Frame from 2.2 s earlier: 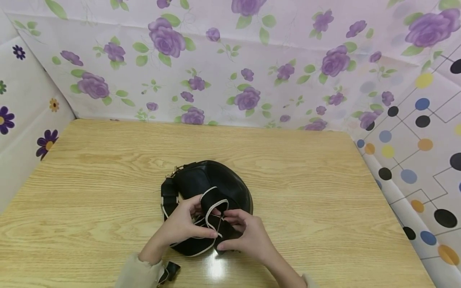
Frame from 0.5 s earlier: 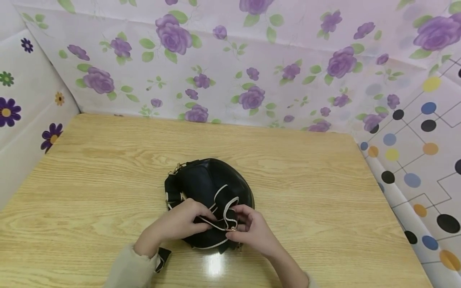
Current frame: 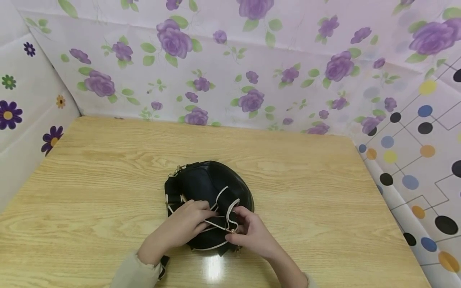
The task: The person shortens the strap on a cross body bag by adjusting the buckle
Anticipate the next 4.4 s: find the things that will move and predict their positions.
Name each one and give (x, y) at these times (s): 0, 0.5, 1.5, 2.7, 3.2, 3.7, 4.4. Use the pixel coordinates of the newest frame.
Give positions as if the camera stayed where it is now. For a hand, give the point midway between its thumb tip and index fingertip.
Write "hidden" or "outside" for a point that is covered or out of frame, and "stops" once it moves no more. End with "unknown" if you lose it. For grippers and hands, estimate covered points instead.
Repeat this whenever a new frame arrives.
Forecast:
left hand: (212, 218) (211, 220) (213, 223) (206, 221) (204, 222) (201, 222) (199, 221)
right hand: (223, 224) (219, 219) (221, 228) (225, 231) (228, 232) (230, 233) (230, 227)

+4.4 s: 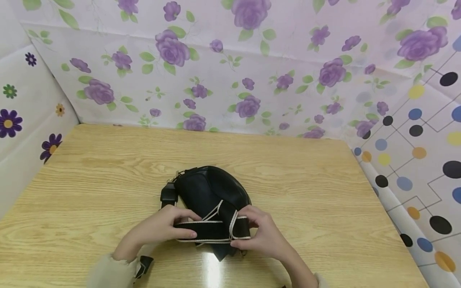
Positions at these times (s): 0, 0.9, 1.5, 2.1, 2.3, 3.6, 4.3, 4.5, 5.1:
left hand: (198, 224) (218, 226) (222, 226) (218, 228) (216, 227) (194, 221) (186, 222) (189, 223) (211, 225)

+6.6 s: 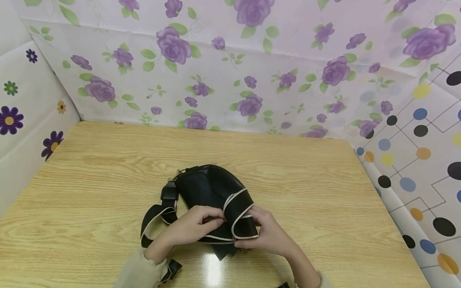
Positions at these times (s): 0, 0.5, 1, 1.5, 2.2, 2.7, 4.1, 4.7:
left hand: (223, 221) (224, 225) (215, 221) (204, 220) (189, 219) (196, 226) (216, 224) (218, 227)
right hand: (231, 228) (231, 228) (234, 230) (236, 229) (237, 227) (236, 227) (237, 220) (236, 224)

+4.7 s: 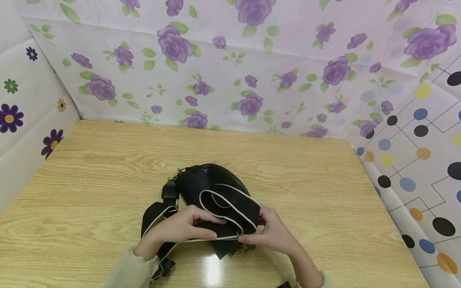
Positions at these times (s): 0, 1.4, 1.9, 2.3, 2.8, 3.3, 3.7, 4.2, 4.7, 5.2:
left hand: (219, 226) (201, 227) (197, 226) (192, 227) (184, 227) (179, 227) (176, 228) (188, 235) (194, 232) (198, 233)
right hand: (236, 224) (239, 224) (239, 225) (240, 224) (243, 224) (244, 223) (247, 222) stops

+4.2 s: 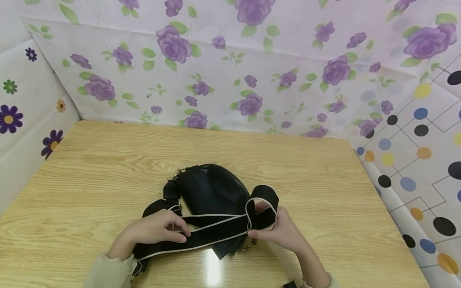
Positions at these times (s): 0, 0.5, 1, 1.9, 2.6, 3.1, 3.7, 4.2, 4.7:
left hand: (188, 236) (194, 232) (198, 233) (219, 234) (226, 222) (227, 228) (228, 221) (221, 220) (211, 219)
right hand: (248, 222) (248, 220) (247, 220) (245, 221) (242, 226) stops

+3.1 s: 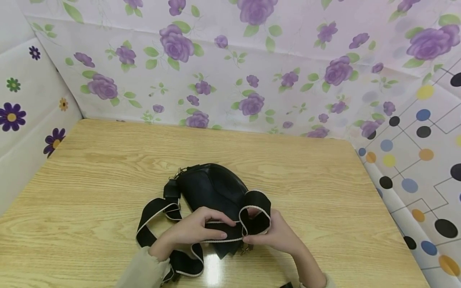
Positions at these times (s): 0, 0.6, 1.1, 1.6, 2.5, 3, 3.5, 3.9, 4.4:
left hand: (228, 228) (229, 220) (222, 219) (212, 219) (193, 218) (184, 218) (173, 220) (169, 220) (157, 221)

